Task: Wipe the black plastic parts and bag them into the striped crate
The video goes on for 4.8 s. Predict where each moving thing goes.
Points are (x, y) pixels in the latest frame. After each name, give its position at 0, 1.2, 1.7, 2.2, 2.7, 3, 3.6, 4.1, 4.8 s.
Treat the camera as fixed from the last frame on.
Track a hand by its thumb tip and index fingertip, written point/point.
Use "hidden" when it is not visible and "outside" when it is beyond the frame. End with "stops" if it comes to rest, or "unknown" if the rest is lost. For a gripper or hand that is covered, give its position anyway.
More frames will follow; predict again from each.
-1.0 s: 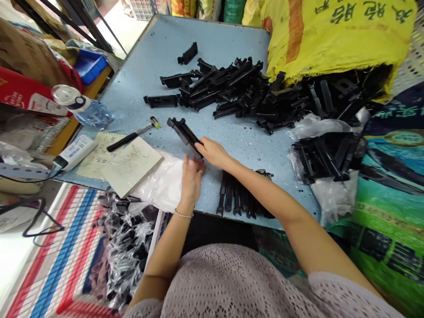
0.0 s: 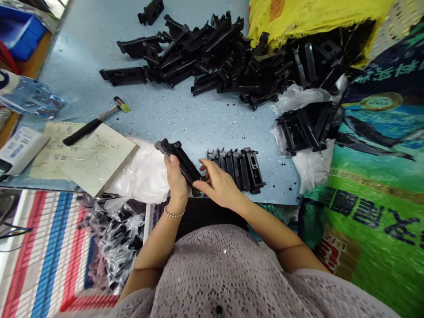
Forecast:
black plastic part: (180, 163) (160, 159) (154, 176) (151, 168) hidden hidden hidden hidden hidden
black plastic part: (187, 163) (174, 157) (168, 173) (167, 165) hidden hidden hidden hidden hidden
pair of black plastic parts: (216, 162) (216, 162) (216, 162) (216, 162) (210, 171) (196, 174) (148, 174) (158, 173) (118, 193)
small clear plastic bag: hidden (154, 176) (152, 174) (165, 168) hidden hidden hidden hidden hidden
small clear plastic bag: hidden hidden hidden hidden hidden (153, 172) (150, 173) (153, 172) (135, 189)
left hand: (173, 156)/(182, 148) (145, 175)/(150, 172) (134, 186)/(144, 173) (169, 211)/(177, 190) (126, 237)/(121, 243) (141, 215)/(141, 221) (154, 183)/(150, 186) (132, 186)/(138, 167) (150, 236)/(154, 215)
right hand: (195, 180)/(195, 169) (169, 168)/(168, 167) (176, 176)/(162, 190) (167, 197)/(165, 188) (209, 184)/(215, 176) (211, 180)/(212, 174) (163, 180)/(161, 177) (167, 180)/(168, 184) (163, 212)/(155, 208)

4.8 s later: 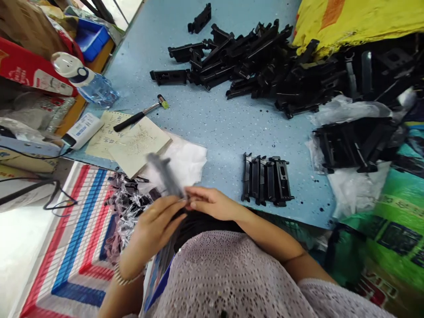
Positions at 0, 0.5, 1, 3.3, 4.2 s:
pair of black plastic parts: (251, 178) (248, 173) (227, 169) hidden hidden
pair of black plastic parts: (267, 180) (267, 180) (267, 180) (246, 173) (206, 169)
left hand: (176, 222)/(184, 204) (156, 202)/(153, 203) (190, 162)/(190, 166) unknown
right hand: (192, 202)/(184, 197) (251, 183)/(251, 176) (237, 176)/(234, 175) (252, 185)/(255, 180) (211, 177)/(206, 181)

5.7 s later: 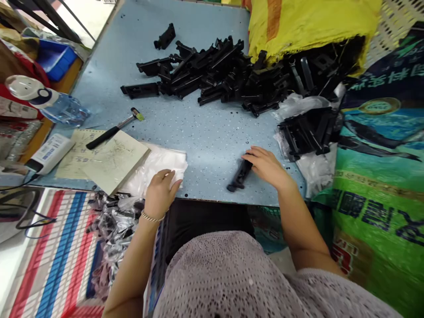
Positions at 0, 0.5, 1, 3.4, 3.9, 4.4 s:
pair of black plastic parts: (241, 174) (228, 160) (194, 171) hidden hidden hidden
black plastic part: (141, 90) (141, 90) (141, 90) (141, 90) (139, 86) (174, 90)
left hand: (175, 181)/(175, 179) (170, 172)/(169, 175) (162, 173)/(168, 169) unknown
right hand: (253, 165)/(241, 159) (240, 164)/(239, 159) (207, 179)/(204, 183) (207, 174)/(202, 172) (216, 163)/(210, 164) (216, 161)/(210, 164)

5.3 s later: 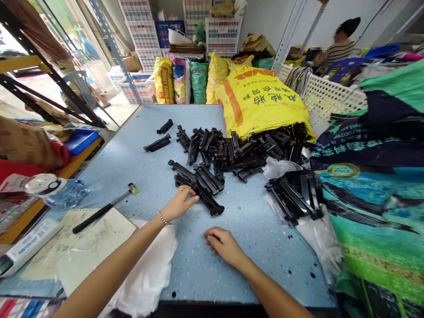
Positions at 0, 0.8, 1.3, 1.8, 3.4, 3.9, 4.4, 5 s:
black plastic part: (207, 201) (197, 208) (191, 212) (191, 229) (221, 261) stops
black plastic part: (187, 184) (187, 187) (187, 187) (187, 187) (193, 245) (194, 244) (213, 276) (213, 276)
black plastic part: (209, 178) (209, 178) (209, 178) (209, 178) (209, 178) (209, 178) (188, 231) (178, 241)

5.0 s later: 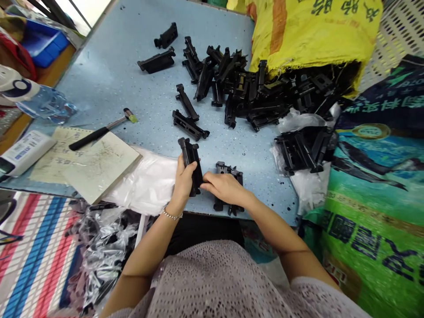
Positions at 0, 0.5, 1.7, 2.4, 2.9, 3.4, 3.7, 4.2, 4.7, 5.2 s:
black plastic part: (221, 191) (221, 191) (221, 191) (221, 191) (221, 191) (241, 160) (242, 166) stops
black plastic part: (191, 165) (230, 189) stops
black plastic part: (190, 125) (192, 126) (207, 183) (216, 158) stops
black plastic part: (187, 102) (187, 102) (188, 104) (188, 174) (190, 176) (208, 167) (194, 176) (175, 182) (191, 175) (166, 164)
left hand: (193, 162)/(191, 152) (207, 172)/(202, 163) (206, 174)/(202, 164) (190, 164)/(195, 164) (191, 169)/(196, 166) (209, 156)/(214, 155) (198, 175)/(200, 165) (168, 179)/(175, 172) (168, 183)/(168, 181) (157, 181)/(155, 183)
right hand: (202, 183)/(206, 185) (195, 135)/(197, 138) (198, 124)/(198, 116) (188, 153)/(195, 154) (212, 192)/(214, 192) (236, 163)/(237, 151) (201, 194)/(200, 182) (190, 200)/(187, 188) (206, 184)/(201, 179) (175, 175)/(172, 175)

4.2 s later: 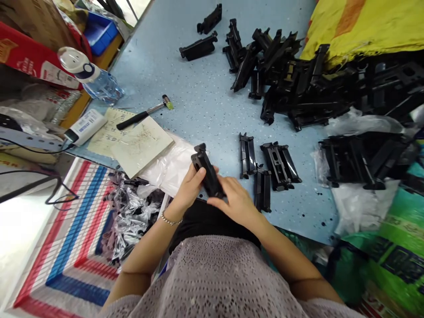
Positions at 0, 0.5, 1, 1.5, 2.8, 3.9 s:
black plastic part: (247, 155) (247, 155) (247, 155) (247, 155) (239, 153) (207, 162)
black plastic part: (207, 171) (224, 167) (201, 152) (200, 183) hidden hidden
left hand: (200, 167)/(205, 161) (197, 171)/(196, 170) (187, 167)/(184, 169) (172, 167)/(178, 152) (168, 222)/(165, 214) (188, 171)/(187, 165)
right hand: (217, 191)/(215, 179) (236, 178)/(231, 172) (206, 164)/(202, 164) (208, 191)/(206, 199) (251, 160)/(252, 151) (209, 173)/(203, 169)

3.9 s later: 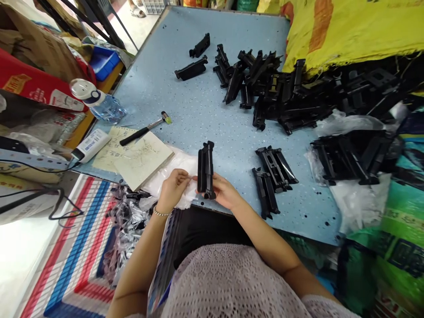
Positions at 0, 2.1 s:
right hand: (208, 180)/(203, 176) (265, 202)/(263, 196)

